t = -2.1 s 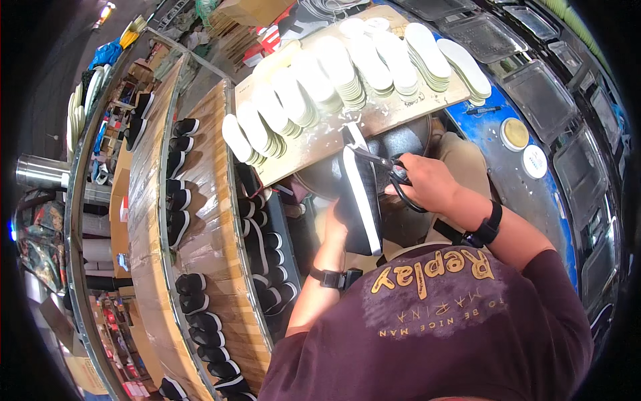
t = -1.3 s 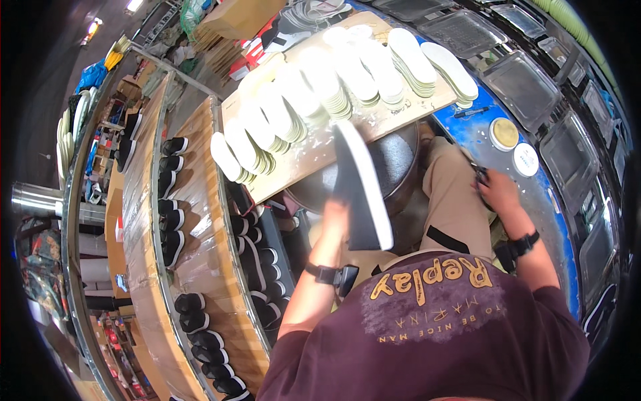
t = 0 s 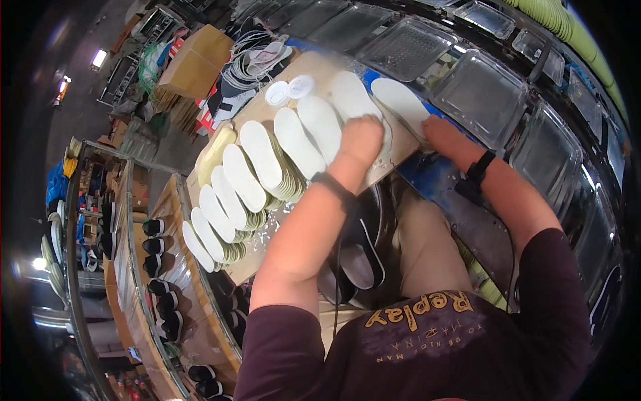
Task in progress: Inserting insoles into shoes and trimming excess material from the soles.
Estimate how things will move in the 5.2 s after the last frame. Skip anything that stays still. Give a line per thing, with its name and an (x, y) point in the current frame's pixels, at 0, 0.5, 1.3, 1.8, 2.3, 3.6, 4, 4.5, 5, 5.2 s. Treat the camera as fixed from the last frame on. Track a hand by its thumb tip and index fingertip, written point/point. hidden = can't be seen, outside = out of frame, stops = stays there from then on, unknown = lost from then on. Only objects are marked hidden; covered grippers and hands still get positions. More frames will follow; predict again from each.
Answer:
pair of black slip-on shoes: (359, 246) (359, 246) (335, 246) (338, 238) (347, 244) hidden hidden hidden hidden hidden
pair of black slip-on shoes: hidden hidden hidden hidden hidden hidden (603, 283) (603, 272) (495, 206) (370, 250)
white and green insole: (354, 100) (242, 296) (322, 296) (324, 274) (326, 283) hidden hidden hidden hidden hidden
white and green insole: (401, 103) (377, 297) (340, 307) (345, 278) (341, 292) hidden hidden hidden hidden hidden
left hand: (378, 139)/(373, 134) (208, 323)/(207, 310) (342, 305)/(341, 304) (339, 278)/(341, 274) (384, 290)/(362, 281) (332, 291)/(330, 278) (332, 289)/(326, 276) (327, 290)/(322, 278) (335, 287)/(334, 278) (341, 289)/(340, 285)
right hand: (431, 136)/(430, 131) (478, 187)/(471, 176) (379, 292)/(379, 287) (371, 268)/(371, 264) (399, 264)/(394, 258) (449, 235)/(451, 234) (573, 227)/(576, 218) (590, 293)/(597, 291) (508, 237)/(521, 225) (408, 266)/(417, 252)

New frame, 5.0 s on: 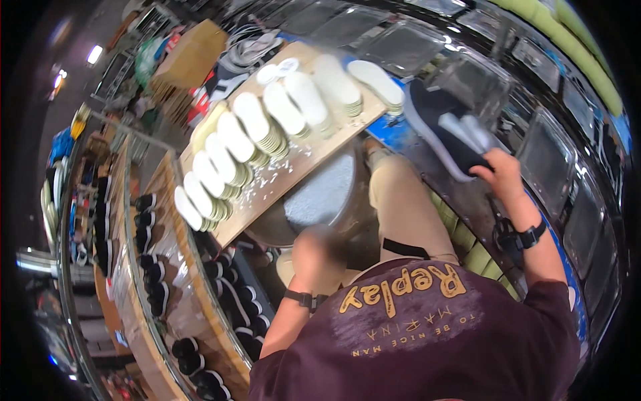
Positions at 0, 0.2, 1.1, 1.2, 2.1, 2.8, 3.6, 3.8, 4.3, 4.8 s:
black scissors: (502, 229) (502, 228) (503, 226) (499, 222) (326, 238) (326, 225) (334, 238) (338, 229) (371, 213) (357, 224)
pair of black slip-on shoes: (448, 130) (342, 176) (314, 202) (306, 207) (270, 253) (292, 260) (265, 250) (270, 248) (285, 224) (201, 357)
left hand: (317, 243)/(315, 233) (321, 239)/(320, 236) (309, 209)/(308, 214) (298, 223)/(298, 218) (260, 270)/(258, 264) (277, 280)/(277, 272) (273, 255)/(277, 249) (274, 246)/(277, 240) (336, 249)/(320, 246) (225, 355)/(222, 367)
right hand: (474, 173)/(485, 161) (380, 200)/(388, 187) (512, 239)/(513, 223) (508, 235)/(511, 221) (342, 254)/(352, 227) (336, 239)/(351, 218) (350, 250)/(359, 228) (354, 243)/(364, 222) (384, 223)/(393, 209) (372, 225)/(376, 210)

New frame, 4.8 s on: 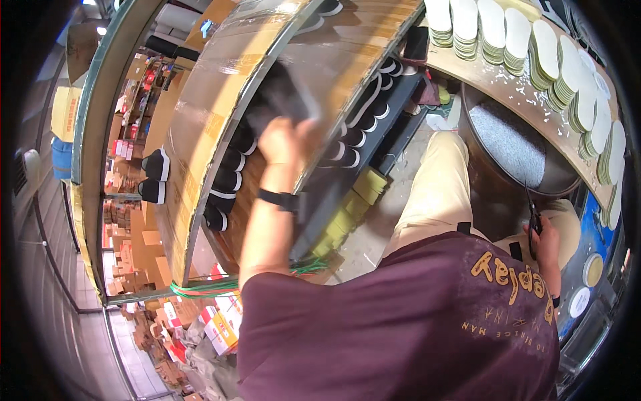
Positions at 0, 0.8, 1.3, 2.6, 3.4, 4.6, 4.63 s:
black scissors: (533, 216) (542, 223) (534, 323) (521, 335) (520, 337) (524, 335) (525, 336)
left hand: (309, 126)/(288, 130) (364, 94)/(357, 80) (511, 146)/(514, 137) (544, 140)/(551, 126) (564, 142)/(565, 135) (515, 107)/(516, 94) (519, 112)/(522, 99)
right hand: (528, 226)/(539, 225) (534, 232)/(546, 237) (525, 331)/(532, 333) (509, 348)/(522, 342) (510, 346)/(518, 344) (514, 345)/(525, 339) (515, 345)/(525, 340)

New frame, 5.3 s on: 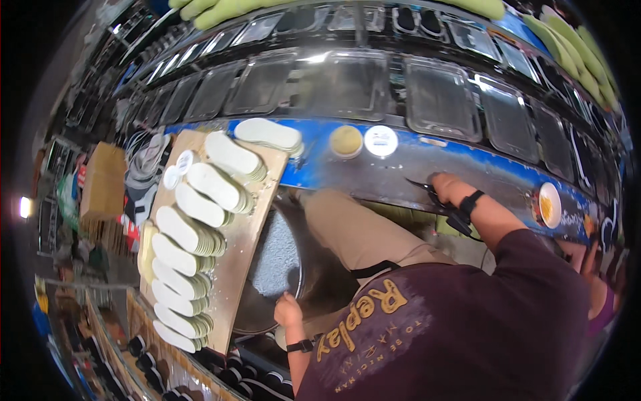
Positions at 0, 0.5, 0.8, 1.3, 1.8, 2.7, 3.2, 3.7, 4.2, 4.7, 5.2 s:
right hand: (442, 194)/(439, 191) (445, 202)/(443, 195) (442, 197)/(444, 195) (440, 195)/(442, 194) (441, 194)/(441, 191) (443, 193)/(442, 186) (445, 193)/(443, 185) (445, 191)/(443, 185) (442, 193)/(442, 189) (472, 196)/(471, 191) (478, 196)/(479, 198)

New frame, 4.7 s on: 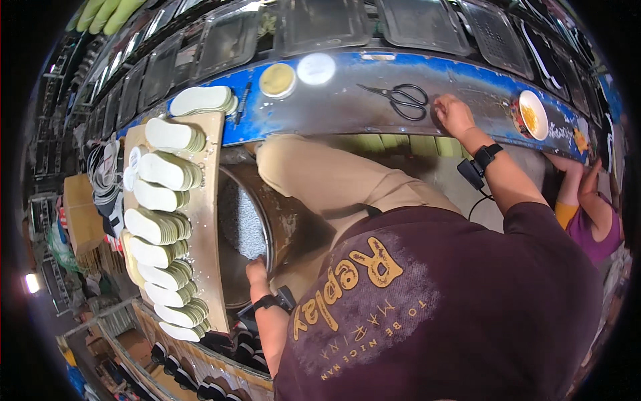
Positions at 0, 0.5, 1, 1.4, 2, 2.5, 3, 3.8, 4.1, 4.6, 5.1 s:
stack of green insoles: hidden hidden hidden hidden hidden hidden hidden (307, 173) (230, 242) (234, 272) (233, 272)
left hand: (260, 254)/(261, 260) (259, 252)/(260, 257) (284, 275)/(277, 274) (286, 279)/(281, 277) (290, 286)/(279, 280) (281, 291)/(279, 281) (288, 291)/(281, 280) (274, 262)/(268, 264) (271, 281)/(260, 279) (270, 279)/(228, 295) (269, 294)/(222, 296)
right hand: (440, 111)/(437, 105) (447, 110)/(449, 112) (445, 113)/(449, 112) (454, 114)/(459, 113) (343, 153)/(346, 139) (330, 145)/(341, 137) (331, 140)/(338, 136) (348, 165)/(322, 141) (258, 246)/(237, 206) (239, 275)/(234, 272) (245, 271)/(250, 263)

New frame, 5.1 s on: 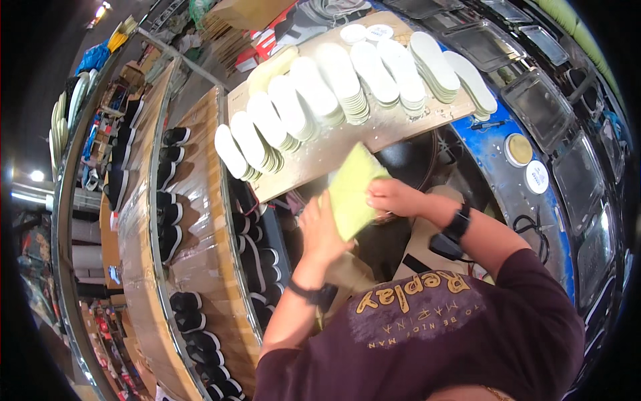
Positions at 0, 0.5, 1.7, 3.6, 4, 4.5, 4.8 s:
stack of green insoles: (356, 190) (363, 209) (359, 180) (383, 60) (389, 59) stops
left hand: (351, 236)/(326, 191) (338, 258)/(325, 206) (372, 203)/(334, 185) (380, 93)/(362, 77) (377, 223)/(369, 194) (365, 212)/(367, 204) (370, 150)/(369, 147)
right hand: (369, 204)/(376, 204) (459, 111)/(459, 109) (383, 219)/(394, 167) (420, 85)/(427, 75) (486, 196)/(489, 176) (491, 212)/(490, 192) (489, 210)/(490, 191)

